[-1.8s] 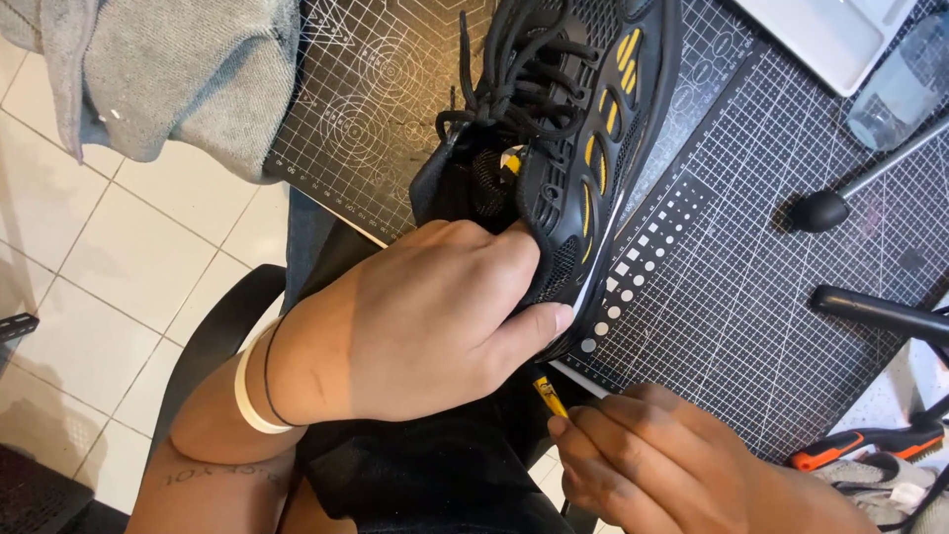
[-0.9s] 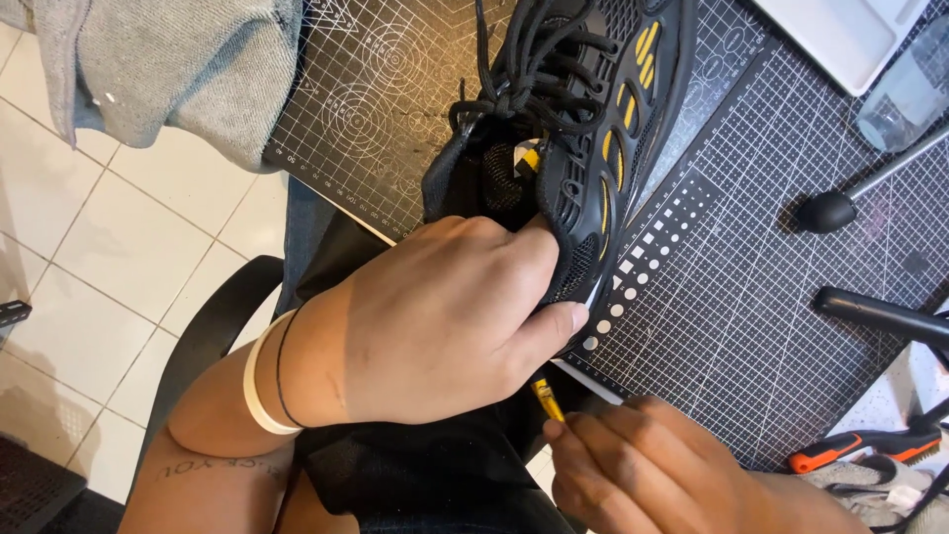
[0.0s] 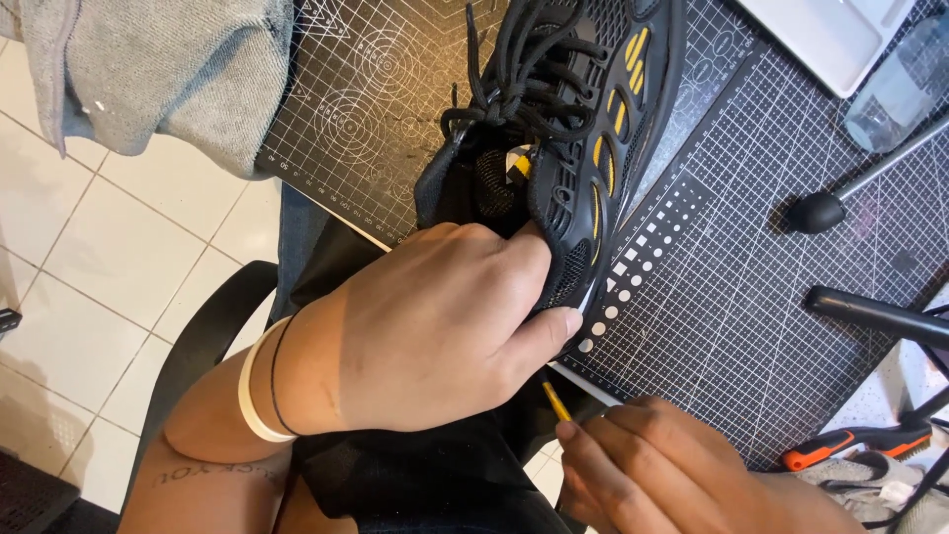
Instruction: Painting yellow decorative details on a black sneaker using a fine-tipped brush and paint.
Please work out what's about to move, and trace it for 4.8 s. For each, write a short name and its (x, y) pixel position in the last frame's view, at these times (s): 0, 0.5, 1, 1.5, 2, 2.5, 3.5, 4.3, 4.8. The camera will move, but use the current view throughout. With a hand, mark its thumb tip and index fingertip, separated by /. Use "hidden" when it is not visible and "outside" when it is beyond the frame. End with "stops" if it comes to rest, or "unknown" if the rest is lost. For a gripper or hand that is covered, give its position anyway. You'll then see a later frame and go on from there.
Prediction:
black sneaker with yellow details: (564, 126) (565, 130) (577, 107) (572, 113) (574, 119) (574, 120) (573, 123) (565, 115) (565, 117)
black paintbrush with yellow ferrule: (608, 479) (648, 473) (730, 461) (715, 454) (697, 456) (709, 447) (671, 478) (795, 410) (778, 410)
left hand: (575, 321)/(499, 313) (571, 321)/(497, 317) (561, 304)/(561, 321) (553, 317)/(568, 329) (566, 317)/(580, 320) (562, 310)/(579, 320) (566, 310)/(574, 324) (560, 321)/(491, 309) (566, 321)/(499, 316)
right hand: (566, 477)/(567, 432) (600, 440)/(612, 391) (674, 413)/(656, 387) (660, 398)/(657, 371) (639, 404)/(638, 376) (659, 387)/(661, 362) (617, 420)/(622, 398) (701, 364)/(664, 339) (694, 366)/(662, 339)

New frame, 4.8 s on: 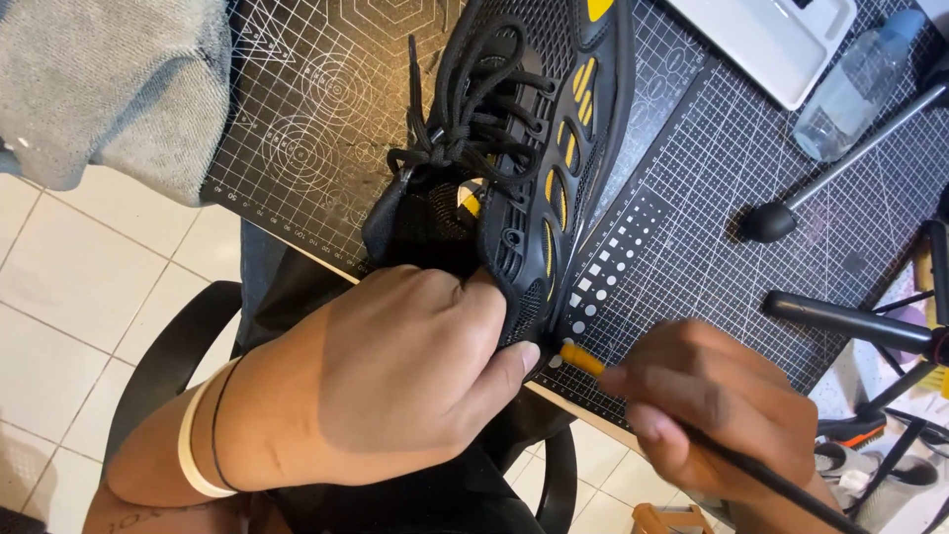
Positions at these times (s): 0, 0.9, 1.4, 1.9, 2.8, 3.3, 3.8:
black paintbrush with yellow ferrule: (727, 452) (732, 434) outside outside (855, 363) (796, 365) (777, 366)
left hand: (526, 356)/(459, 353) (528, 355)/(459, 348) (528, 331)/(444, 356) (513, 339)/(431, 347) (529, 326)/(458, 347) stops
right hand: (647, 410)/(617, 377) (664, 391)/(631, 345) outside outside (771, 310)/(724, 293) (700, 325)/(666, 308) (678, 320)/(649, 307)

